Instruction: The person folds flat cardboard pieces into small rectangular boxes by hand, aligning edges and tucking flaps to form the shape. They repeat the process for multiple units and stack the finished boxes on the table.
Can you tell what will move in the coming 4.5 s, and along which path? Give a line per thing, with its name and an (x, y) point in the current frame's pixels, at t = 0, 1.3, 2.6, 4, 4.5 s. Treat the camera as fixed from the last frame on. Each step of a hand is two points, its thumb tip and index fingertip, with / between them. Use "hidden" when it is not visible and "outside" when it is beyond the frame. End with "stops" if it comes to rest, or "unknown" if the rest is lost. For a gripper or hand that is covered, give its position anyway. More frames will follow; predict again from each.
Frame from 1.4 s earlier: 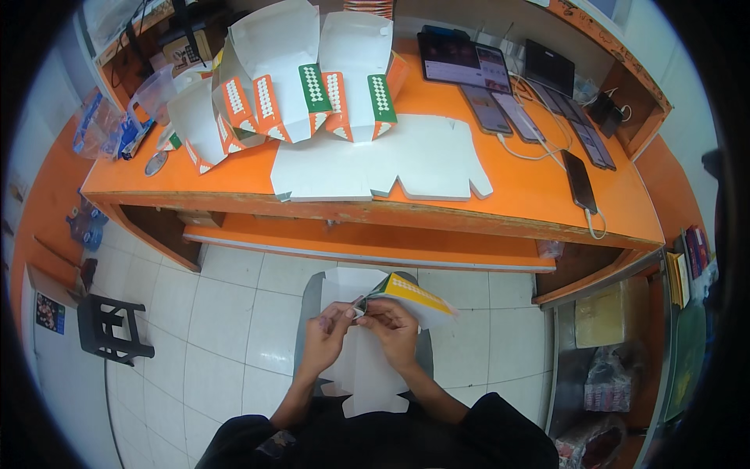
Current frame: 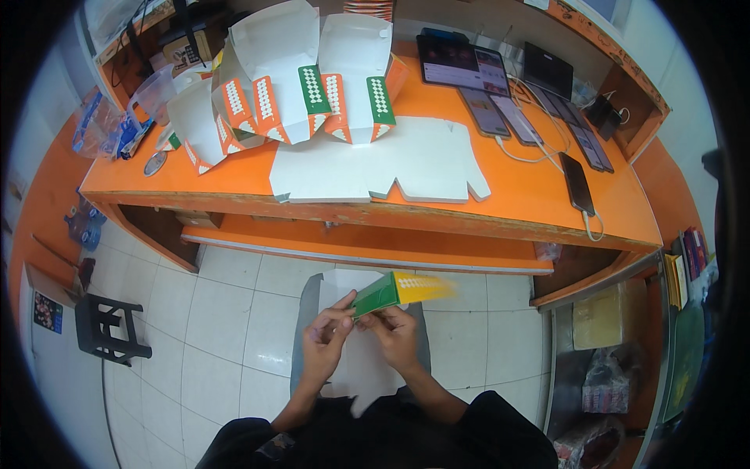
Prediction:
yellow, green and orange cardboard box: (377, 319) (354, 311) (346, 301) (340, 321) (343, 315)
left hand: (349, 321)/(353, 308) (361, 305)/(347, 296) (367, 326)/(367, 308) (358, 314)/(347, 296) (367, 320)/(362, 304)
right hand: (362, 316)/(360, 309) (381, 311)/(388, 299) (368, 312)/(383, 285) (375, 311)/(373, 304) (377, 312)/(374, 302)

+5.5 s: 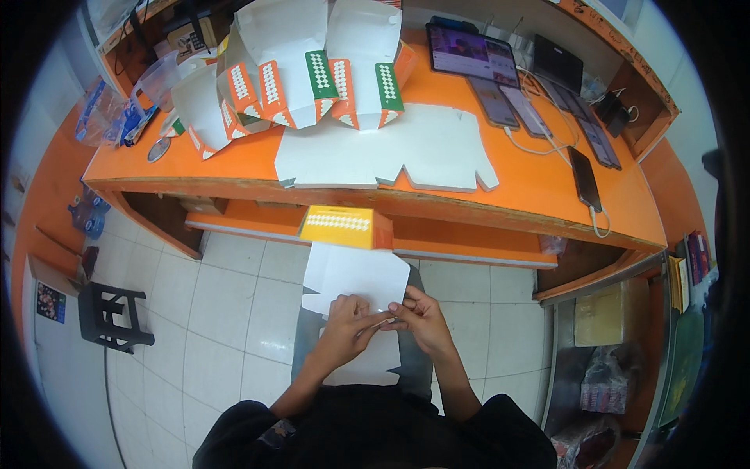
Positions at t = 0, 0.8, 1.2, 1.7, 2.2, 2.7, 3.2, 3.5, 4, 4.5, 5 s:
yellow, green and orange cardboard box: (352, 264) (322, 260) (309, 333) (305, 331) (288, 309) (291, 279) (289, 326) (294, 331) (299, 298) (294, 287) (292, 310)
left hand: (375, 328)/(381, 316) (366, 303)/(363, 292) (358, 314)/(354, 299) (357, 315)/(349, 297) (352, 304)/(342, 286) (362, 302)/(363, 294) (348, 303)/(344, 293) (356, 304)/(352, 294) (348, 310)/(344, 300) (358, 302)/(353, 293) (356, 303)/(354, 292)
right hand: (391, 305)/(385, 291) (387, 301)/(387, 292) (379, 304)/(375, 294) (383, 302)/(377, 295) (371, 310)/(367, 297) (377, 300)/(377, 288) (376, 306)/(373, 295) (375, 308)/(370, 297) (375, 304)/(371, 298) (367, 304)/(366, 296) (375, 297)/(373, 290)

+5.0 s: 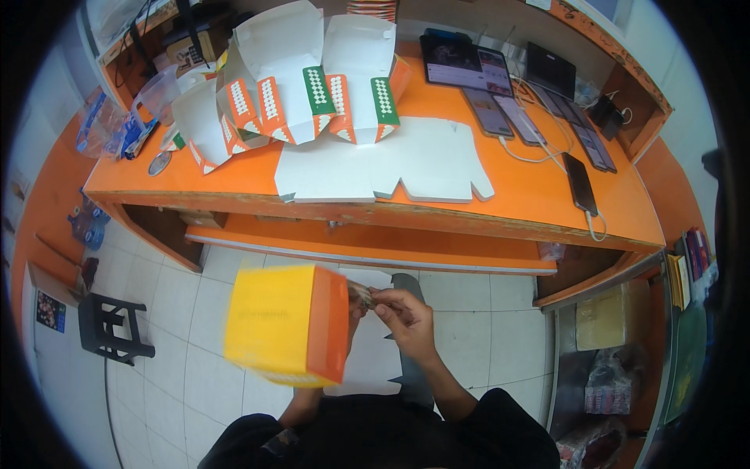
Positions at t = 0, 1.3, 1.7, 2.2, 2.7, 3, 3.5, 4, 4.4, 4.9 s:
yellow, green and orange cardboard box: (293, 322) (314, 275) (358, 266) (363, 253) (435, 279) (441, 302) (440, 305) (440, 305) (431, 271) (439, 302)
left hand: (357, 315)/(355, 303) (371, 322)/(373, 312) (339, 309)/(303, 282) (332, 305)/(325, 285) (351, 312)/(351, 312) (360, 311)/(360, 304) (355, 309)/(357, 302) (358, 310)/(360, 303) (355, 301)/(356, 294) (359, 305)/(358, 300)
right hand: (375, 308)/(372, 301) (373, 309)/(374, 290) (398, 296)/(399, 281) (342, 335)/(345, 306) (375, 303)/(381, 294) (373, 304)/(377, 296) (363, 316)/(369, 298) (367, 311)/(367, 301) (366, 310)/(363, 297) (363, 317)/(361, 300)

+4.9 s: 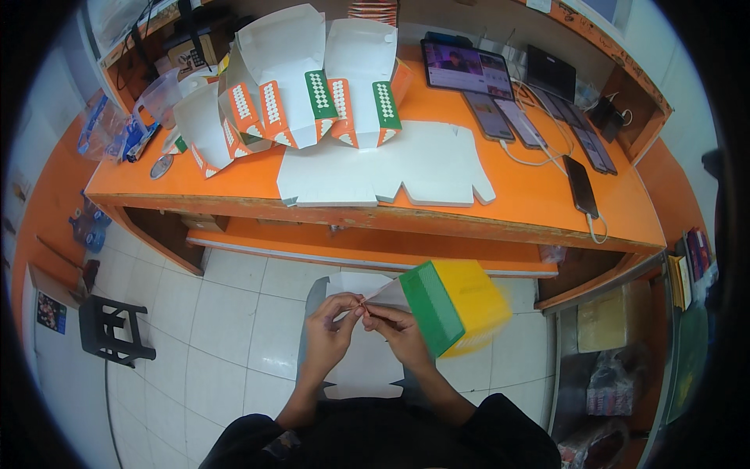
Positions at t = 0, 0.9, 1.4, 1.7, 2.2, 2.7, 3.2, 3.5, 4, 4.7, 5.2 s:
left hand: (361, 309)/(360, 304) (362, 316)/(361, 310) (361, 318)/(360, 313) (363, 319)/(365, 313) (364, 319)/(363, 313) (364, 321)/(364, 315) (365, 322)/(367, 315) (360, 325)/(361, 319) (359, 319)/(355, 313) (362, 324)/(361, 318) (364, 325)/(364, 316)
right hand: (365, 320)/(363, 304) (369, 323)/(366, 310) (366, 322)/(365, 312) (371, 320)/(371, 311) (376, 318)/(372, 312) (371, 320)/(373, 313) (374, 322)/(375, 315) (372, 322)/(370, 317) (366, 323)/(363, 311) (370, 322)/(369, 311) (375, 321)/(373, 309)

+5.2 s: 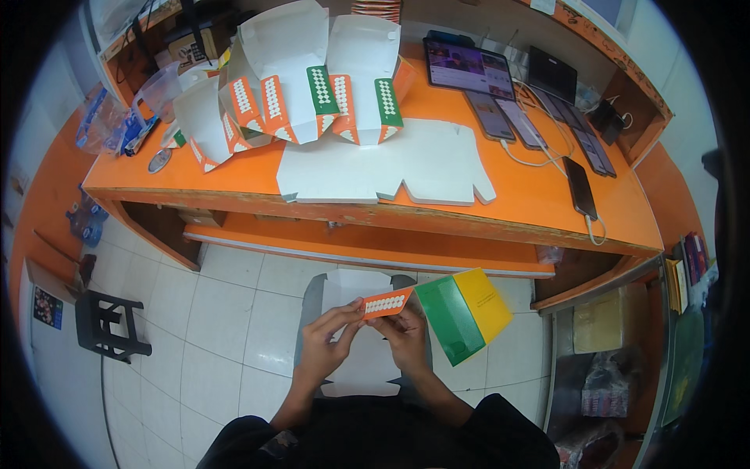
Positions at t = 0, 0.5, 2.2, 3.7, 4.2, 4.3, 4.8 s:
yellow, green and orange cardboard box: (445, 313) (443, 326) (382, 280) (375, 232) (371, 231) (369, 238) (424, 190)
left hand: (362, 323)/(362, 314) (359, 320)/(358, 311) (319, 302)/(312, 304) (352, 325)/(344, 303) (354, 326)/(350, 314) (353, 329)/(349, 319) (330, 307)/(323, 288)
right hand: (373, 319)/(371, 307) (371, 319)/(366, 308) (378, 316)/(402, 289) (377, 323)/(384, 285) (384, 323)/(384, 302) (386, 325)/(385, 309) (436, 285)/(445, 266)

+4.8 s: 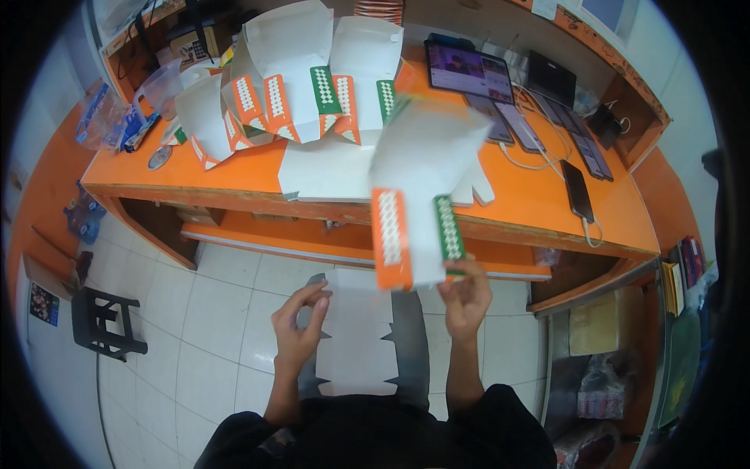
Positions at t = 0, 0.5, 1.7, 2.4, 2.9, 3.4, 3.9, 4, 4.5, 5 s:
yellow, green and orange cardboard box: (424, 190) (440, 152) stops
white-backed cardboard box blank: (356, 334) (356, 334) (400, 344) (375, 347) (378, 336) (383, 334) (386, 334) (385, 334) (409, 316) (388, 294)
left hand: (329, 306)/(322, 287) (322, 328)/(305, 304) (364, 307)/(351, 297) (363, 294)/(360, 296) (363, 301)/(357, 303) (375, 306)/(372, 305) (377, 307)/(377, 301) (380, 311)/(380, 304) (380, 314)/(375, 294) (362, 299)/(344, 275)
right hand: (435, 285)/(444, 265) (464, 243)/(478, 227) (375, 285)/(379, 279) (395, 291)/(395, 278) (394, 288)/(405, 287) (387, 305)/(390, 296) (381, 312)/(387, 299) (384, 309)/(391, 298) (385, 309)/(379, 288) (355, 343)/(362, 294)

